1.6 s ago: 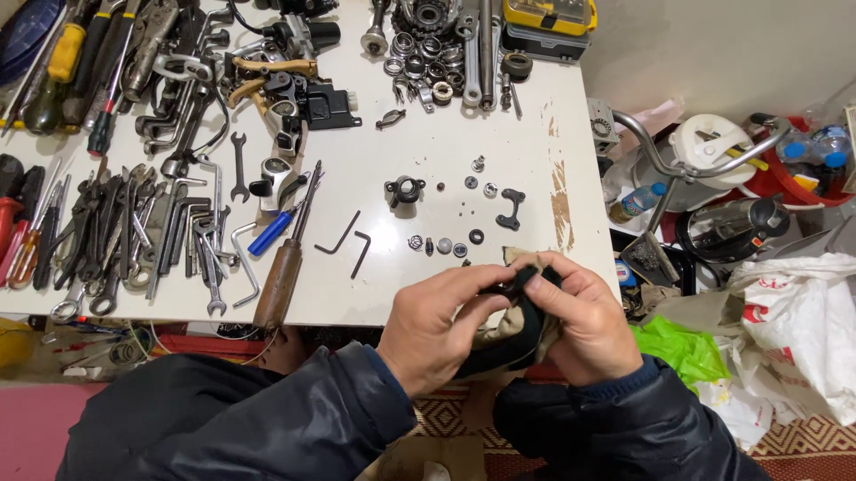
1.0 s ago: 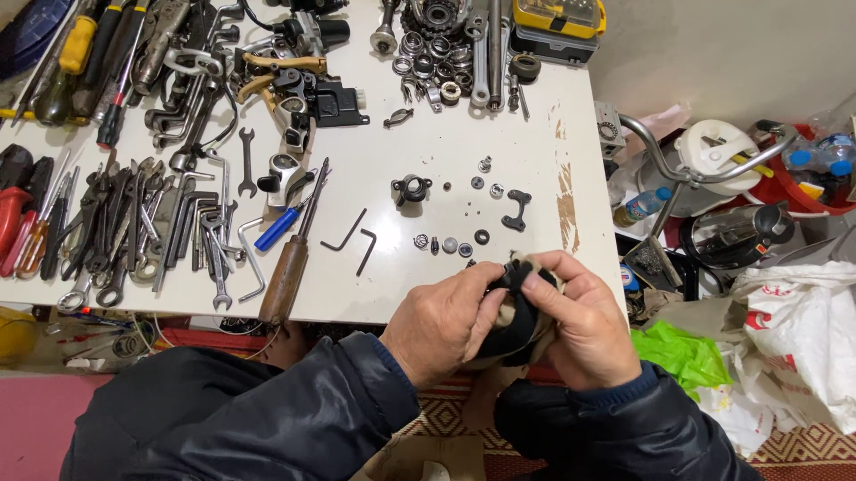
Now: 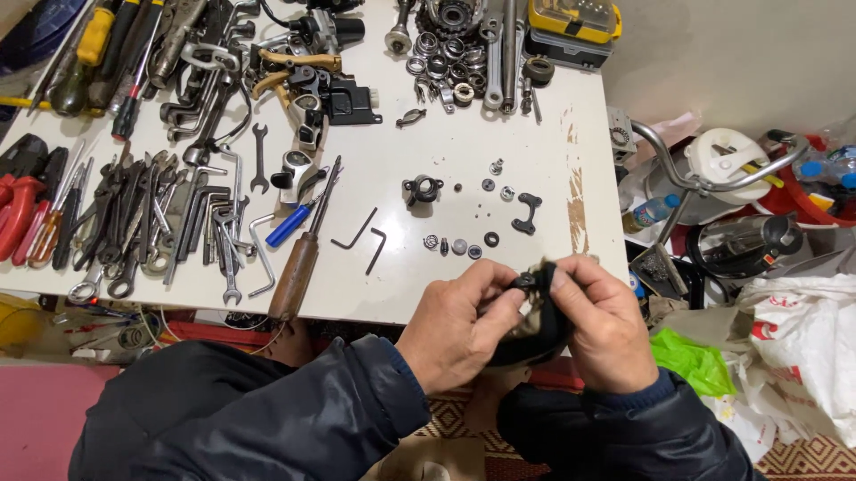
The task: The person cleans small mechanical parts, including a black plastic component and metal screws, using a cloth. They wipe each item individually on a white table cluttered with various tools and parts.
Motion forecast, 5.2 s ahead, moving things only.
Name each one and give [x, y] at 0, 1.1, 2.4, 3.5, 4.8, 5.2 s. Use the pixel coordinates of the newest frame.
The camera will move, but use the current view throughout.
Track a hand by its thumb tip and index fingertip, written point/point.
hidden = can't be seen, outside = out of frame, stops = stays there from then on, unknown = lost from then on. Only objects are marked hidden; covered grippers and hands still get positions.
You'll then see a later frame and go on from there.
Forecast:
black and beige striped cloth: [532, 327] [532, 328] [527, 338] [626, 279] [598, 305] [643, 301]
black plastic lever arm: [523, 282] [524, 281] [524, 292] [394, 253] stops
left hand: [518, 296]/[517, 293] [519, 290]/[521, 294] [516, 304]/[522, 289] [389, 260]/[380, 261] [504, 300]/[496, 297] [476, 280]/[470, 269]
right hand: [554, 277]/[543, 283] [546, 283]/[537, 269] [545, 292]/[543, 276] [724, 201]/[736, 203] [612, 286]/[615, 265] [680, 245]/[681, 256]

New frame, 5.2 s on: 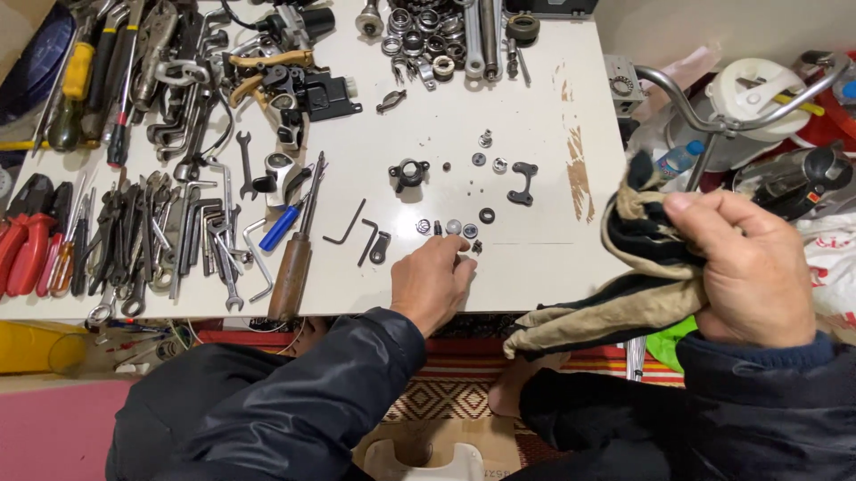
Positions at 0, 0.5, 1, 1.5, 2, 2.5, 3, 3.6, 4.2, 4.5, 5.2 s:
black and beige striped cloth: [639, 265] [616, 268] [587, 284] [542, 310] [534, 309] [537, 277] [539, 284] [536, 268] [536, 285] [538, 287] [551, 287]
small dark metal screw: [477, 247] [478, 247] [491, 255] [507, 266] [506, 270] hidden hidden hidden hidden hidden hidden
left hand: [470, 261]/[465, 251] [480, 254]/[476, 239] [484, 252]/[482, 243] [511, 270]/[505, 256] [512, 274]/[509, 261] [471, 265]/[463, 258] [519, 256]/[522, 252] [508, 247]/[515, 258] [513, 262]/[520, 272] [516, 266]/[523, 281] [525, 277]/[520, 293]
right hand: [674, 199]/[677, 210] [649, 213]/[639, 193] [584, 237]/[595, 236] [517, 275]/[501, 257] [516, 273]/[504, 263] [539, 254]/[531, 244] [531, 260]/[521, 249] [531, 252]/[531, 228] [539, 275]/[528, 246] [554, 281]/[540, 250] [554, 279]/[550, 261]

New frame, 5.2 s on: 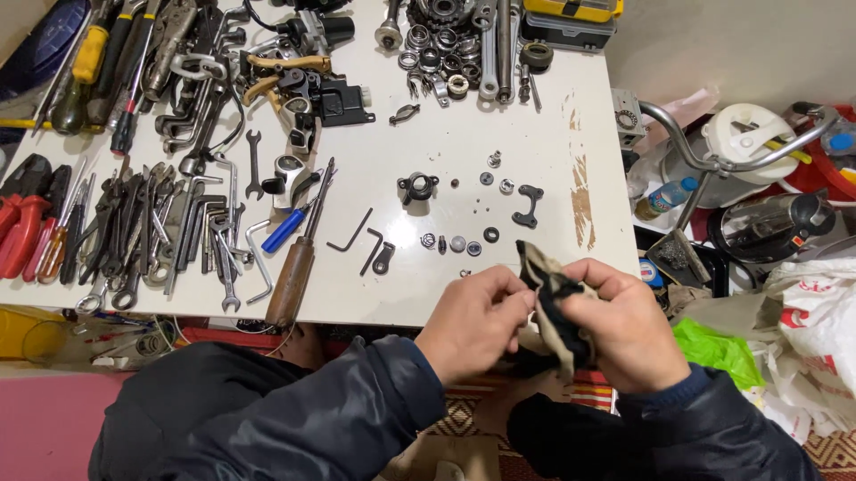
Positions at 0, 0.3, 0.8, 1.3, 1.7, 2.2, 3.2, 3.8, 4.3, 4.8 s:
black and beige striped cloth: [552, 310] [557, 314] [541, 311] [544, 323] [537, 300] [537, 308] [534, 310] [538, 327] [529, 325] [521, 334]
left hand: [530, 299]/[523, 314] [519, 271]/[518, 278] [520, 272]/[528, 281] [516, 269]/[528, 277] [521, 275]/[521, 300] [516, 287]/[528, 286] [517, 276]/[514, 282] [522, 290]/[523, 294] [516, 293]/[516, 301] [517, 286]/[510, 312]
right hand: [556, 303]/[553, 285] [568, 278]/[546, 253] [544, 292]/[544, 267] [553, 280]/[548, 262] [538, 302]/[531, 279] [544, 288]/[538, 274] [540, 292]/[534, 269] [546, 299]/[538, 287] [539, 310]/[534, 293] [534, 312]/[529, 295]

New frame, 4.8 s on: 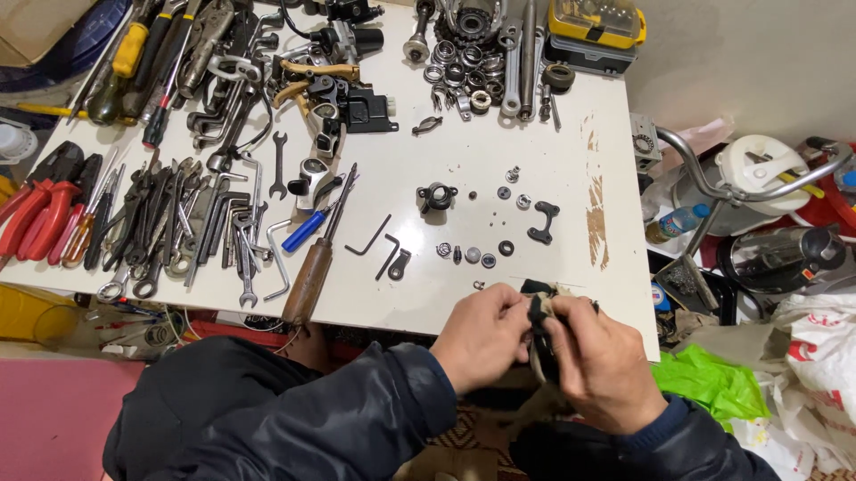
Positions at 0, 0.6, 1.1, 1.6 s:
black and beige striped cloth: [539, 347] [545, 373] [562, 335] [537, 340]
left hand: [537, 299]/[528, 324] [535, 312]/[530, 316] [512, 274]/[505, 303] [534, 295]/[524, 321]
right hand: [553, 326]/[548, 309] [552, 315]/[537, 317] [575, 294]/[569, 292] [551, 326]/[546, 311]

